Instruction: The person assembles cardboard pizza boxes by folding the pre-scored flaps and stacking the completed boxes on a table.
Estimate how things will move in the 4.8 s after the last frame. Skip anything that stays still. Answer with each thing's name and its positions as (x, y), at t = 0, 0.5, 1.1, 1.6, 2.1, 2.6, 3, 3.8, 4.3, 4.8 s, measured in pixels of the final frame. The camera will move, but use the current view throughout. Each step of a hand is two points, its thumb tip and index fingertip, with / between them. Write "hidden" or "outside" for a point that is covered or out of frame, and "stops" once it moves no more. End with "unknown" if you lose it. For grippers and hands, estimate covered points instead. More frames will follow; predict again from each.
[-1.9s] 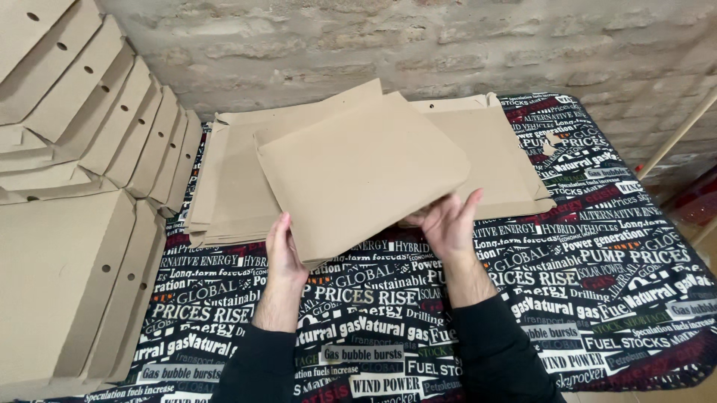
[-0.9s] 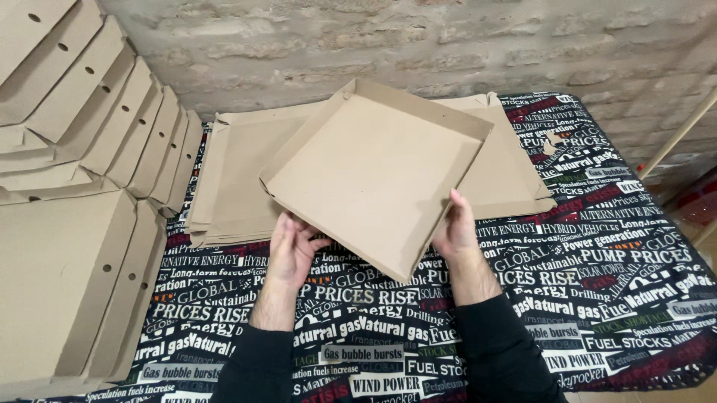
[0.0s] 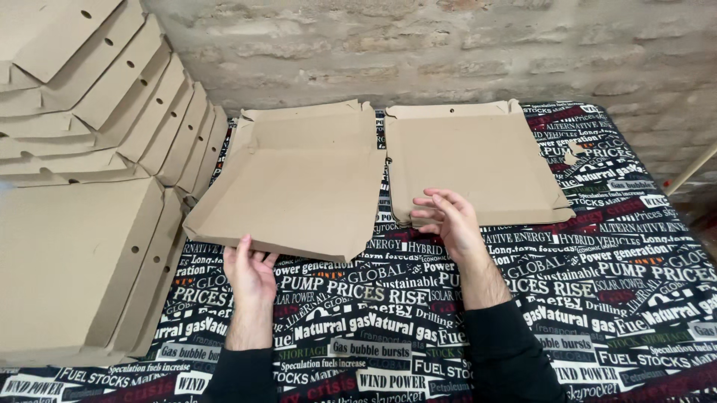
brown cardboard pizza box base: (294, 196) (332, 221) (342, 211) (325, 204) (315, 197) (302, 208) (301, 205) (301, 197) stops
left hand: (245, 243)/(238, 242) (239, 229)/(252, 226) (253, 233)/(271, 218) (269, 235)/(279, 226) (272, 235)/(244, 230) (227, 208)/(231, 218) (309, 273)/(313, 260) (322, 268)/(318, 251) (361, 277)/(359, 275) (366, 273)/(364, 272)
right hand: (434, 195)/(426, 192) (460, 187)/(441, 192) (431, 191)/(417, 198) (399, 209)/(403, 214) (357, 238)/(368, 235) (395, 208)/(392, 204) (391, 215)/(394, 214) (427, 210)/(431, 202) (419, 219)/(435, 217) (461, 214)/(459, 200)

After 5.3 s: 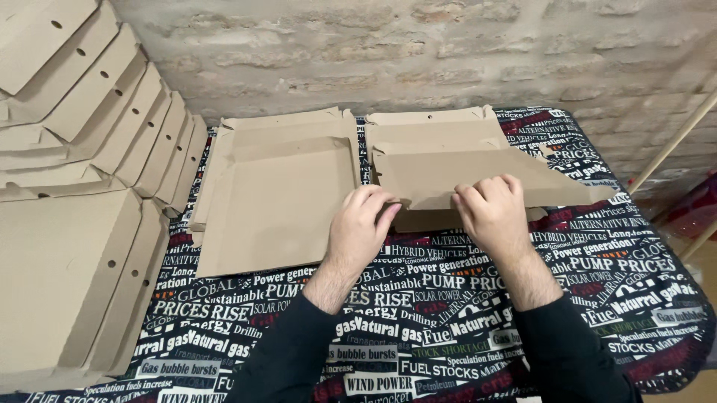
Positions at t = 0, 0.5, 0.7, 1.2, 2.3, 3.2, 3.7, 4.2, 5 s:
brown cardboard pizza box lid with holes: (465, 179) (469, 181) (469, 181) (469, 180) (404, 174) (429, 169) (425, 165) (398, 169) (391, 193)
left hand: (397, 206)/(392, 198) (416, 206)/(419, 203) (408, 199)/(410, 194) (404, 208)/(398, 194) (306, 226)/(289, 201) (371, 250)/(368, 239) (347, 239)/(340, 228) (305, 228)/(304, 212) (267, 227)/(296, 210)
right hand: (459, 195)/(459, 190) (453, 202)/(454, 198) (455, 202)/(455, 197) (427, 245)/(433, 240) (483, 180)/(468, 187) (454, 208)/(453, 203) (455, 212)/(450, 205) (514, 228)/(455, 176) (485, 196)/(465, 194)

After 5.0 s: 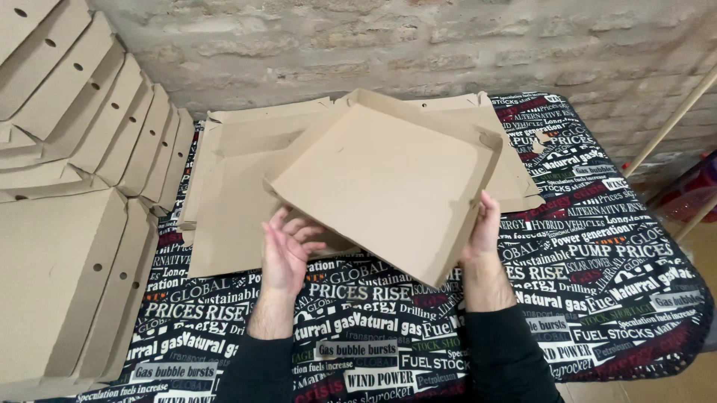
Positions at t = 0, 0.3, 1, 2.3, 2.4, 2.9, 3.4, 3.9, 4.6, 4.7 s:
brown cardboard pizza box base: (247, 207) (247, 207) (247, 207) (247, 207) (247, 207) (247, 207) (247, 207) (247, 207) (247, 207) (179, 238)
brown cardboard pizza box lid with holes: (387, 185) (373, 184) (361, 181) (388, 182) (399, 169) (415, 163) (413, 162) (414, 159) (472, 124) (468, 113)
left hand: (259, 224)/(289, 205) (314, 229)/(307, 211) (309, 232)/(296, 212) (306, 228)/(305, 218) (333, 240)/(322, 222) (372, 253)/(367, 243) (367, 251)/(366, 250) (362, 258)/(360, 252) (220, 274)/(173, 259) (217, 273)/(182, 257)
right hand: (482, 186)/(462, 184) (444, 204)/(433, 190) (423, 204)/(424, 197) (481, 200)/(469, 199) (474, 185)/(461, 181) (456, 196)/(454, 194) (450, 201)/(449, 198) (455, 203)/(455, 196) (498, 173)/(502, 177) (488, 161)/(493, 148)

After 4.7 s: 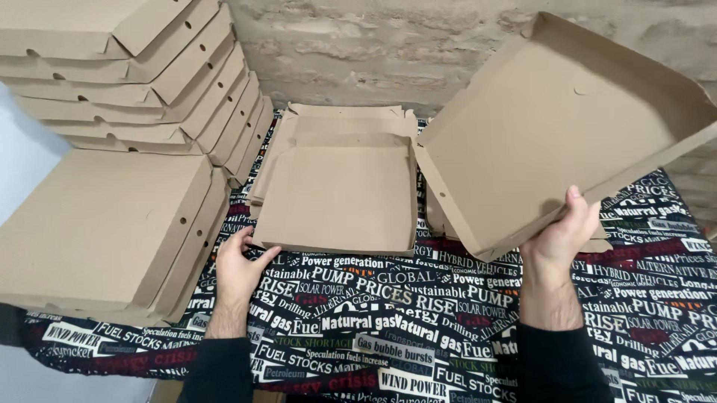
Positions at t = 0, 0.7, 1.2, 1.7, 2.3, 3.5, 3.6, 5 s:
brown cardboard pizza box base: (341, 196) (340, 199) (331, 202) (322, 214) hidden hidden hidden hidden
brown cardboard pizza box lid with holes: (557, 140) (462, 100) (348, 117) (321, 160) (343, 189) (343, 188) (343, 188) (340, 183)
left hand: (277, 248)/(250, 227) (275, 248)/(270, 237) (275, 248)/(271, 238) (273, 249)/(269, 238) (270, 253)/(264, 244) (279, 258)/(269, 224) (279, 260)/(270, 225) (328, 227)/(309, 227)
right hand: (571, 192)/(577, 179) (469, 134)/(479, 111) (361, 142)/(362, 109) (326, 174)/(326, 148) (333, 256)/(322, 222) (416, 246)/(412, 246) (417, 248)/(413, 247) (405, 228)/(400, 248)

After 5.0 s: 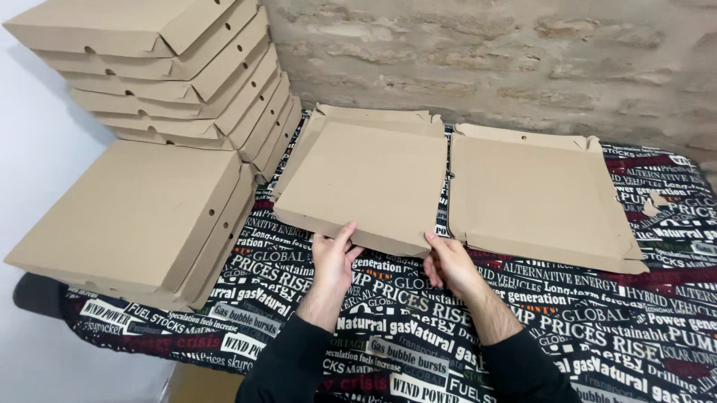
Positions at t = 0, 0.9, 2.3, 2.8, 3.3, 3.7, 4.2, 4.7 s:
brown cardboard pizza box lid with holes: (365, 185) (141, 215) (137, 203) stops
brown cardboard pizza box base: (373, 119) (373, 119) (373, 119) (366, 168) (368, 157) (431, 196) (479, 188) (483, 192)
left hand: (352, 227)/(332, 226) (55, 280)/(54, 278) (340, 242)/(338, 231) (377, 219)/(378, 213) (387, 190)/(385, 189) (417, 256)/(407, 248) (442, 261)/(434, 244) (434, 253)/(433, 241)
right hand: (428, 233)/(422, 253) (424, 236)/(416, 261) (415, 245)/(412, 264) (414, 247)/(411, 265) (440, 232)/(430, 244) (524, 205)/(491, 199) (520, 217)/(506, 216) (517, 221)/(510, 220)

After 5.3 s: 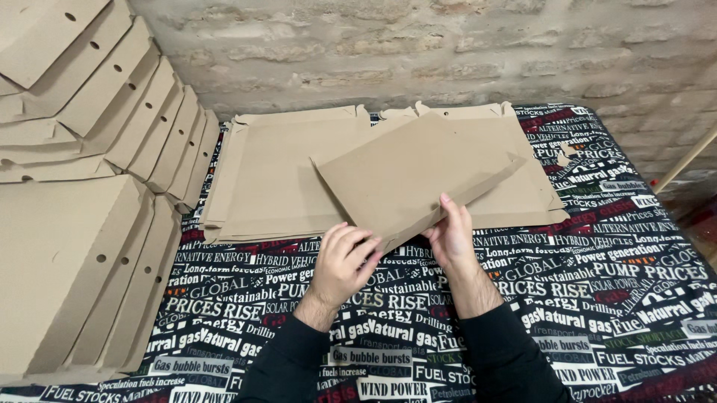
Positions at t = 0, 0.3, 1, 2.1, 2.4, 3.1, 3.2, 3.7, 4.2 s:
brown cardboard pizza box base: (414, 176) (401, 169) (390, 196) (375, 183) (391, 212) (419, 168) (421, 173) (411, 169) (403, 168)
left hand: (381, 252)/(378, 238) (325, 222)/(328, 212) (290, 219)/(309, 216) (301, 217)/(299, 214) (303, 217)/(309, 214) (370, 262)/(352, 223) (375, 261)/(368, 236) (379, 260)/(370, 246) (388, 264)/(378, 251)
right hand: (443, 200)/(441, 196) (437, 209)/(434, 204) (498, 184)/(462, 179) (510, 195)/(446, 186) (504, 184)/(466, 183) (465, 195)/(455, 192) (457, 199)/(450, 195) (431, 204)/(432, 201) (433, 210)/(430, 206)

